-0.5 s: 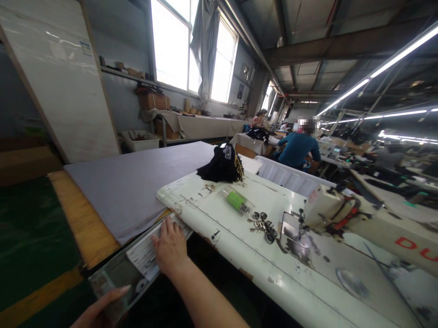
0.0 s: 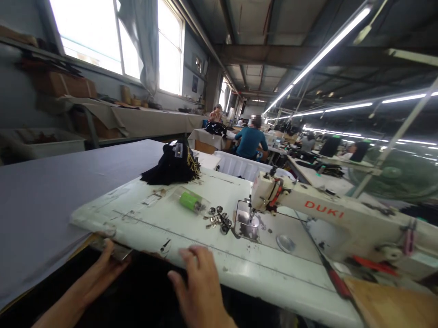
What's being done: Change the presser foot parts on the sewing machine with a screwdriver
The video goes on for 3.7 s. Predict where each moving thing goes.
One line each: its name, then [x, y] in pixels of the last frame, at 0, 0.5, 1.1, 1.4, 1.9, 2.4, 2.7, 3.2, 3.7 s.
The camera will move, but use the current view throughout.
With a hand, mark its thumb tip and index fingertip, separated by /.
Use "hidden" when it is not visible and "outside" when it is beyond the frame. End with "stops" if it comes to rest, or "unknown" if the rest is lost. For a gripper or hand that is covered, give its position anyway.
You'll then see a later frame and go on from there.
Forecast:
clear jar with green label: [192, 201] [192, 201] [190, 207] [198, 212] [206, 210] [207, 208] [205, 204] [199, 201] [191, 200]
pile of metal bobbins and parts: [219, 219] [213, 214] [210, 214] [213, 213] [221, 211] [220, 204] [216, 199] hidden hidden
grey sewing table drawer: [116, 251] [123, 247] [130, 243] [130, 243] hidden hidden hidden hidden hidden
right hand: [171, 276]/[179, 251] [203, 230]/[215, 204] [207, 217]/[213, 213] [212, 212]/[211, 207] [228, 190]/[220, 201] [229, 184]/[221, 191] [221, 179]/[217, 181] [211, 167]/[206, 167] [192, 165]/[191, 175]

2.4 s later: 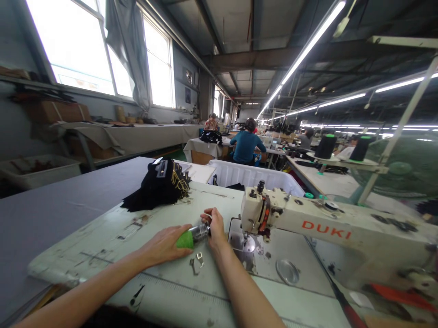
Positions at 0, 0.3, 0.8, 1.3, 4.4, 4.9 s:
clear jar with green label: [191, 237] [187, 233] [179, 231] [169, 231] hidden hidden
left hand: [189, 250]/[192, 228] [186, 244]/[188, 222] [183, 241]/[181, 217] [177, 236]/[171, 218] unknown
right hand: [216, 205]/[208, 212] [203, 202]/[202, 202] [188, 190]/[184, 190] [166, 190]/[168, 201] unknown

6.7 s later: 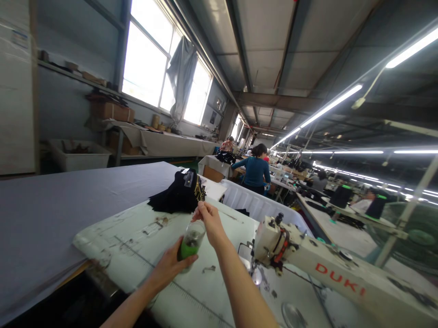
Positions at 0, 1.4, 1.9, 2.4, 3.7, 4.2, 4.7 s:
clear jar with green label: [192, 242] [190, 243] [195, 278] outside outside outside hidden
round silver jar lid: [294, 316] [294, 316] [285, 309] [274, 300] [192, 323] outside outside
right hand: [201, 200]/[198, 214] [207, 224]/[206, 216] [277, 308]/[281, 289] [277, 307]/[273, 282] [206, 319]/[195, 311] outside outside

